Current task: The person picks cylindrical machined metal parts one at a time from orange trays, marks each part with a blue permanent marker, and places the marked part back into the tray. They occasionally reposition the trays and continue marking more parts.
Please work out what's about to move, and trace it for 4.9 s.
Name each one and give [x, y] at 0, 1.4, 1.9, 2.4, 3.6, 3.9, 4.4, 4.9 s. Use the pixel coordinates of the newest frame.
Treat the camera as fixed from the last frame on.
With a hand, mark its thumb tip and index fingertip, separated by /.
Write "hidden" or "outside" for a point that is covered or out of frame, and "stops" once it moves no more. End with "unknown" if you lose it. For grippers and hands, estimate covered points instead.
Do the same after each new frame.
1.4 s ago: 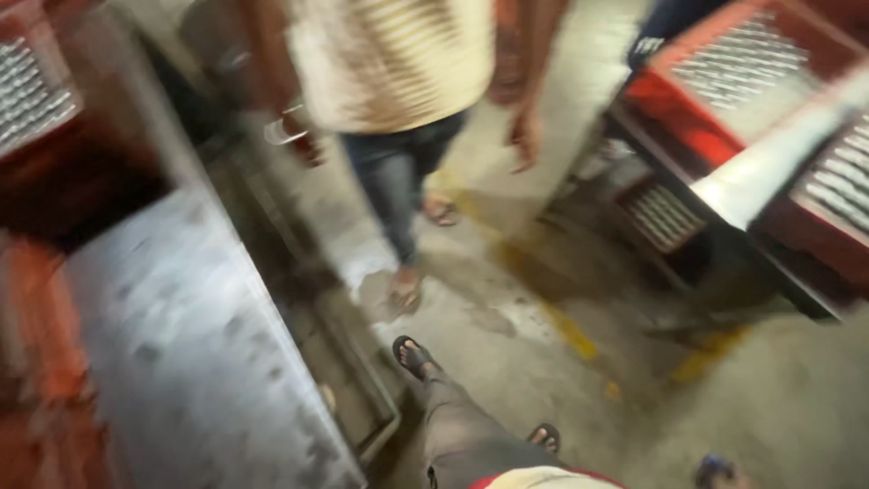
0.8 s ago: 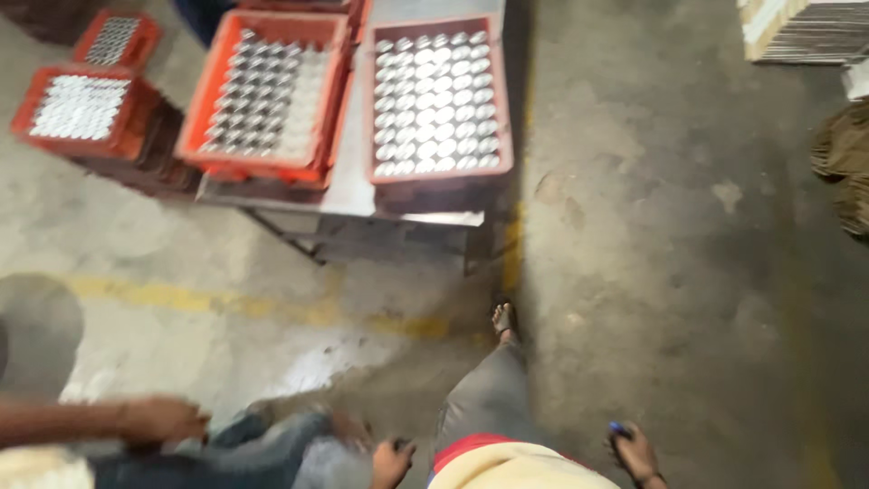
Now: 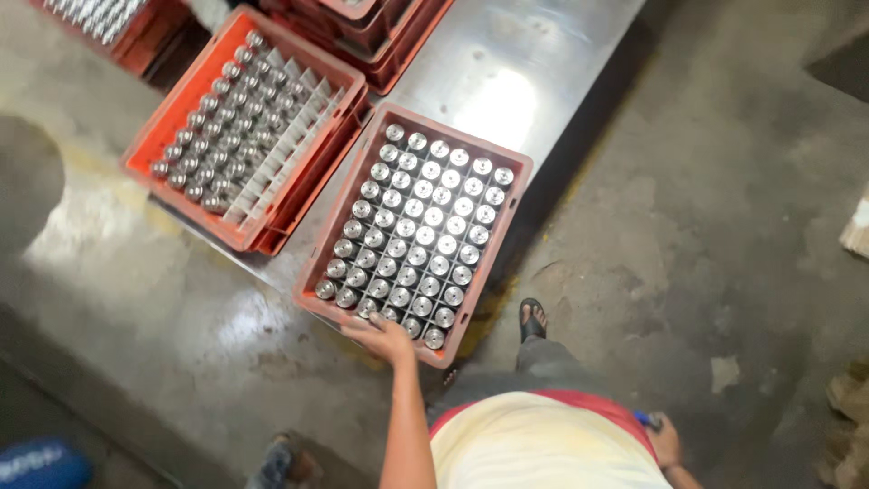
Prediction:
blue permanent marker: [646, 421] hidden hidden outside [553, 24] [601, 94] [643, 101] outside
orange tray of metal parts: [414, 234] [431, 245] [431, 245] [429, 258] [414, 232] [388, 262] stops
orange tray of metal parts: hidden hidden hidden hidden outside outside outside [559, 64]
stack of orange trays: hidden hidden hidden outside [479, 82] [506, 93] [464, 95] [464, 95]

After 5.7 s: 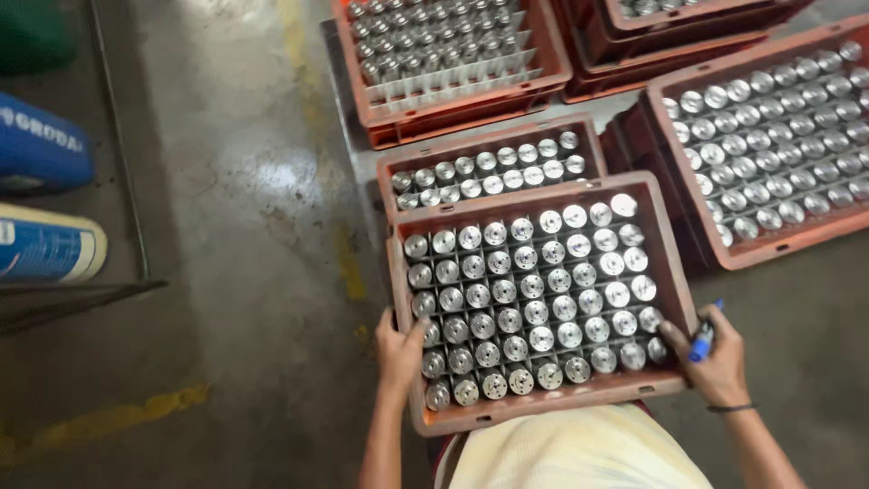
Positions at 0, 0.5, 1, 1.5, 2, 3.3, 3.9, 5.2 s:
blue permanent marker: [706, 333] [714, 262] [678, 245] [647, 229] [641, 258] [666, 134] [639, 136] hidden
orange tray of metal parts: [536, 302] [524, 247] [523, 213] [520, 228] [479, 228] [469, 243] [472, 226] hidden
orange tray of metal parts: [774, 143] [774, 143] [774, 143] [774, 143] [774, 143] [850, 4] [818, 43] [495, 217]
left hand: [431, 308]/[408, 293] [427, 251]/[398, 241] [417, 195]/[373, 193] [417, 266]/[397, 248] [382, 254]/[362, 234] [373, 219]/[360, 203] [376, 210]/[368, 188] [360, 216]/[328, 205]
right hand: [660, 313]/[696, 319] [670, 226]/[685, 228] unknown

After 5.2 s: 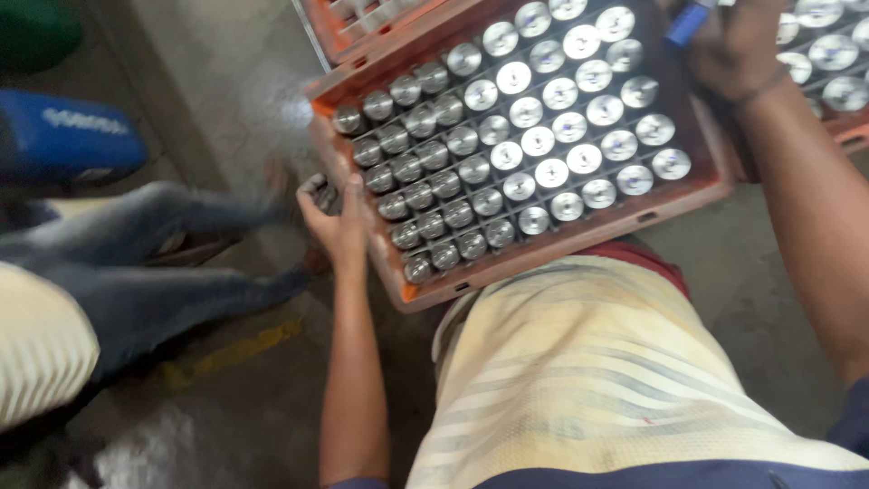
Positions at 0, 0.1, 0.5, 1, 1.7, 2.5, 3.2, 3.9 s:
blue permanent marker: hidden hidden [624, 230] [562, 309] [542, 318] [598, 244] [551, 290] [583, 274]
orange tray of metal parts: [502, 143] [508, 141] [518, 170] stops
cylindrical metal part: [418, 269] [418, 269] [403, 239] [428, 245] [427, 249] [406, 242] hidden hidden
cylindrical metal part: hidden hidden hidden hidden hidden hidden [448, 228] [418, 237]
left hand: [357, 165]/[323, 159] [358, 192]/[333, 188] [419, 250]/[390, 238] [392, 231]/[425, 213] [426, 234]/[414, 216] [424, 244]/[400, 221] [412, 212]/[445, 195] [433, 232]/[416, 214]

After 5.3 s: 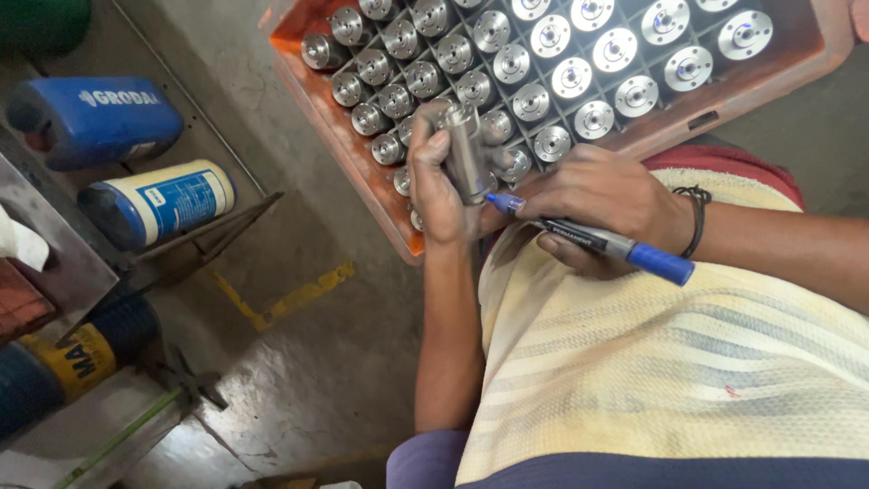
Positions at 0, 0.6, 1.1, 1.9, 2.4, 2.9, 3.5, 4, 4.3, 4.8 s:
blue permanent marker: [591, 238] [659, 159] [613, 197] [670, 172] [701, 176] [655, 197] [723, 159] [672, 222] [661, 213] [701, 188]
cylindrical metal part: hidden hidden hidden hidden [499, 107] [525, 110] [520, 115] hidden hidden hidden
left hand: [451, 134]/[457, 111] [507, 142]/[467, 124] [448, 99]/[488, 75] [499, 149]/[477, 118] [498, 97]/[491, 65] [511, 79]/[522, 57] [546, 124]/[518, 99] [505, 71]/[529, 49] [512, 59]/[555, 43] [551, 77]/[536, 55]
right hand: [546, 212]/[535, 197] [607, 147]/[600, 118] [558, 205]/[548, 184] [613, 161]/[606, 131] [634, 166]/[628, 133] [601, 195]/[592, 173] [670, 140]/[666, 110] [639, 190]/[634, 159] [614, 197]/[607, 175] [652, 173]/[642, 147]

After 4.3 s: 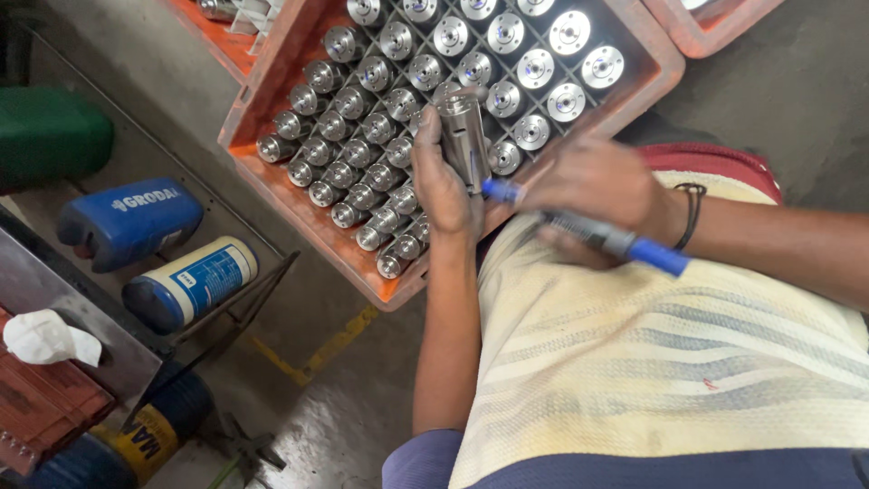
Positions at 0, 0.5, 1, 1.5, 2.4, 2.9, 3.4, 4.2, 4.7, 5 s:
blue permanent marker: [584, 227] [613, 197] [653, 163] [590, 226] [660, 170] [617, 205] [629, 203] [648, 183] [585, 225] [610, 206]
cylindrical metal part: hidden hidden hidden hidden hidden hidden hidden [484, 172] [474, 125] [478, 137]
left hand: [428, 116]/[465, 92] [465, 123]/[452, 105] [522, 94]/[470, 89] [448, 97]/[477, 75] [540, 138]/[500, 133] [443, 81]/[501, 71] [491, 93]/[498, 76] [503, 162]/[469, 150] [434, 113]/[457, 88] [469, 116]/[470, 95]
right hand: [538, 221]/[527, 202] [565, 193]/[552, 171] [603, 159]/[592, 130] [555, 203]/[547, 177] [603, 159]/[599, 126] [561, 206]/[553, 182] [576, 203]/[565, 183] [586, 180]/[582, 153] [542, 207]/[535, 190] [553, 213]/[544, 196]

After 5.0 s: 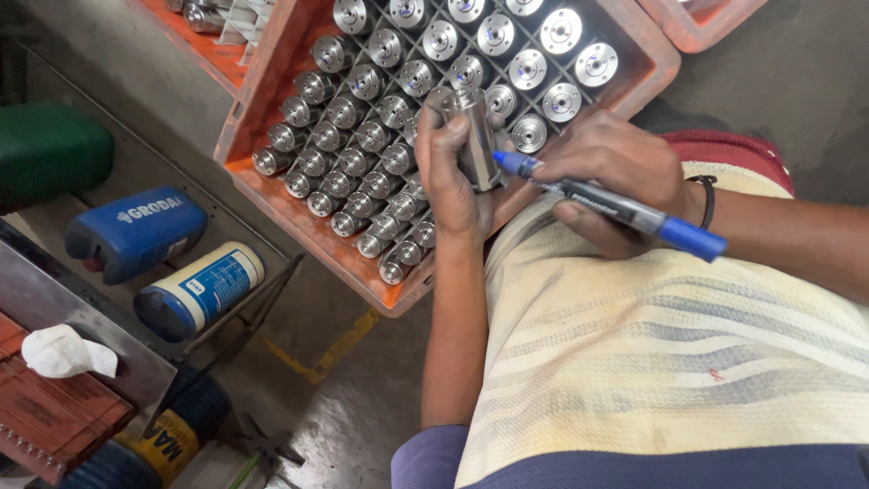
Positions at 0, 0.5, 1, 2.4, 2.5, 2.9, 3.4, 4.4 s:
blue permanent marker: [608, 205] [626, 186] [616, 184] [579, 216] [579, 212] [576, 211] [542, 241] [547, 218]
cylindrical metal part: [474, 139] [476, 163] hidden hidden hidden hidden hidden hidden
cylindrical metal part: hidden hidden hidden [452, 193] [425, 182] [419, 184] hidden hidden
cylindrical metal part: hidden hidden hidden hidden [447, 209] [422, 230] [421, 194] [432, 194]
left hand: [464, 118]/[464, 96] [419, 167]/[424, 159] [478, 186]/[445, 184] [432, 190]/[431, 173] [416, 197]/[420, 185] [432, 217]/[408, 203] [385, 181]/[411, 155] [433, 232]/[402, 226]
right hand: [551, 214]/[542, 197] [574, 182]/[565, 152] [564, 182]/[554, 151] [529, 216]/[518, 191] [533, 209]/[520, 184] [526, 218]/[513, 194] [499, 254]/[483, 237] [505, 225]/[488, 201]

